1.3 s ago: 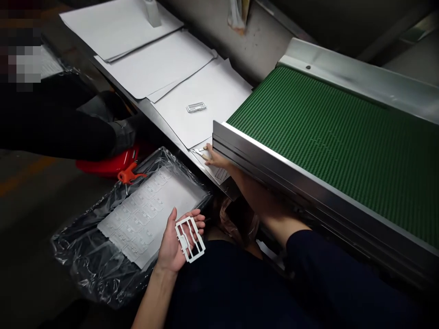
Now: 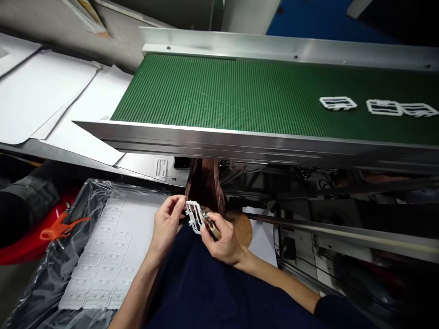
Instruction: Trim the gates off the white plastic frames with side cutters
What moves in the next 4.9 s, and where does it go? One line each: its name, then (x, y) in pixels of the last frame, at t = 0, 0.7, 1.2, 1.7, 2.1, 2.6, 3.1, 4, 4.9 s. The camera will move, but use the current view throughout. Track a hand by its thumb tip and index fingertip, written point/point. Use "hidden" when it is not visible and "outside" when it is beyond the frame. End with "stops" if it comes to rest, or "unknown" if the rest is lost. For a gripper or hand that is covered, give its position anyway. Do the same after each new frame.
side cutters with tan handles: (210, 225) (221, 248) (222, 238) (211, 233) (210, 228) (210, 224) (215, 224) (224, 215) (225, 211)
white plastic frame: (195, 217) (200, 255) (196, 257) (192, 255) (192, 252) (195, 248) (195, 248) (193, 229) (196, 229)
left hand: (187, 199)/(189, 198) (199, 238)/(198, 237) (194, 239)/(194, 243) (191, 236)/(188, 242) (192, 232)/(185, 238) (196, 229)/(188, 236) (195, 226)/(192, 231) (191, 208)/(208, 214) (195, 208)/(212, 214)
right hand: (204, 231)/(202, 220) (217, 263)/(211, 247) (226, 250)/(219, 232) (216, 243)/(214, 229) (216, 235)/(213, 223) (215, 228)/(216, 216) (219, 231)/(223, 225) (223, 223)/(223, 209) (225, 219)/(227, 213)

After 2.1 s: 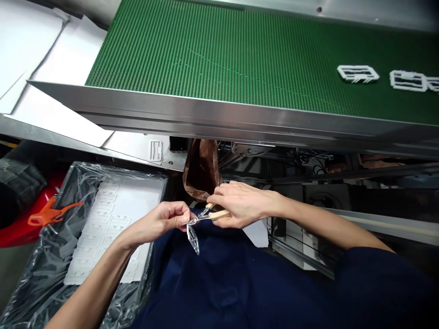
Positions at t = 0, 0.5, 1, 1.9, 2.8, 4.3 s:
side cutters with tan handles: (211, 214) (211, 209) (216, 209) (225, 200) (226, 196) (258, 184)
white plastic frame: (193, 238) (196, 234) (196, 234) (193, 215) (196, 215) (207, 194)
left hand: (192, 218)/(185, 224) (197, 215)/(188, 222) (196, 211)/(192, 217) (190, 193)/(209, 199) (195, 193)/(213, 200) (204, 174)/(223, 177)
right hand: (218, 220)/(214, 208) (217, 214)/(217, 201) (221, 217)/(224, 210) (224, 208)/(224, 194) (227, 204)/(228, 198) (244, 189)/(245, 186)

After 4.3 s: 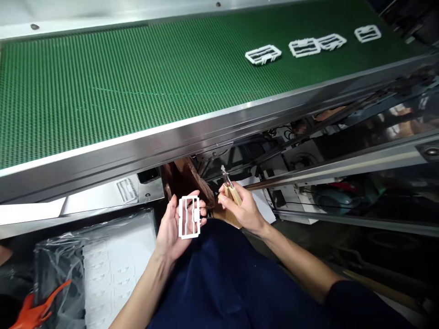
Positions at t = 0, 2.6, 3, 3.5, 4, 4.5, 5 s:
side cutters with tan handles: (230, 187) (296, 37) (271, 138) (262, 168) (239, 198) (230, 197) (229, 203)
white plastic frame: (189, 217) (192, 203) (212, 202) (211, 213) (198, 212) (195, 217) (199, 208)
white plastic frame: (263, 55) (261, 96) (231, 167) (236, 194) (228, 225) (219, 225) (217, 229)
left hand: (179, 199)/(198, 193) (204, 180)/(198, 166) (225, 175)/(217, 174) (221, 188)/(221, 186) (225, 206)/(220, 210) (212, 205)/(210, 211) (216, 211)/(215, 216)
right hand: (220, 198)/(221, 193) (277, 79)/(274, 66) (257, 156)/(254, 152) (249, 180)/(249, 175) (233, 211)/(232, 204) (224, 211)/(221, 203) (223, 218)/(221, 209)

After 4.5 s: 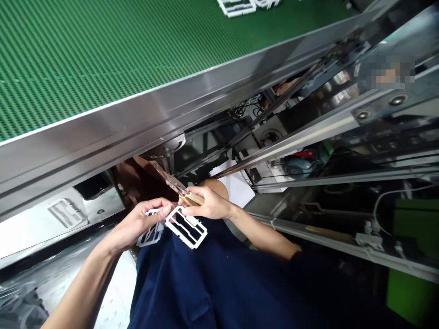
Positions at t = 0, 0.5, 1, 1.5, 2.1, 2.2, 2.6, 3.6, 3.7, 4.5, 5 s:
side cutters with tan handles: (189, 196) (189, 203) (197, 211) (209, 218) (211, 219) (212, 218) (216, 208) (205, 199) (205, 199) (203, 184) (153, 176)
white plastic frame: (151, 229) (152, 220) (155, 230) (169, 225) (176, 224) (179, 224) (178, 218) (167, 229) (167, 229) (165, 230) (141, 235)
white plastic frame: (186, 228) (183, 233) (184, 242) (189, 242) (193, 242) (195, 243) (195, 237) (171, 220) (171, 220) (169, 219) (144, 226)
left hand: (171, 210)/(172, 216) (174, 218)/(174, 223) (176, 227)/(178, 234) (187, 222)/(182, 232) (192, 221)/(187, 231) (193, 222)/(190, 231) (194, 217)/(193, 220) (165, 196)/(184, 196) (165, 196)/(184, 196) (164, 195)/(181, 194) (138, 204)/(150, 201)
right hand: (183, 215)/(181, 205) (183, 222)/(182, 212) (196, 223)/(191, 211) (223, 216)/(216, 209) (226, 214)/(221, 209) (228, 212)/(222, 210) (225, 206)/(228, 203) (208, 205)/(204, 192) (207, 206)/(204, 193) (198, 191)/(201, 189) (154, 188)/(151, 181)

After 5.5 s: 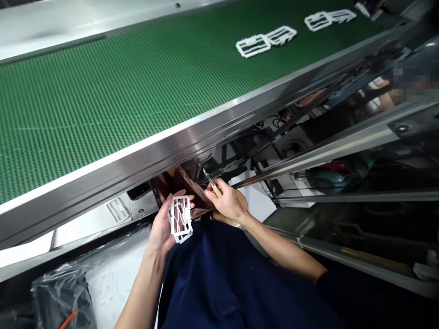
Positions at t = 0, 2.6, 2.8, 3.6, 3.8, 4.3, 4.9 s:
side cutters with tan handles: (213, 186) hidden hidden (227, 185) (227, 187) (226, 188) (223, 191)
white plastic frame: (181, 224) hidden hidden (199, 210) (202, 211) (201, 213) (198, 214)
white plastic frame: (181, 215) hidden hidden (216, 196) (218, 198) (216, 196) (213, 199)
right hand: (206, 191)/(207, 187) outside (339, 158)/(337, 152) (222, 192)/(215, 196) (222, 190)/(215, 198) (222, 189)/(208, 196) (218, 191)/(207, 199)

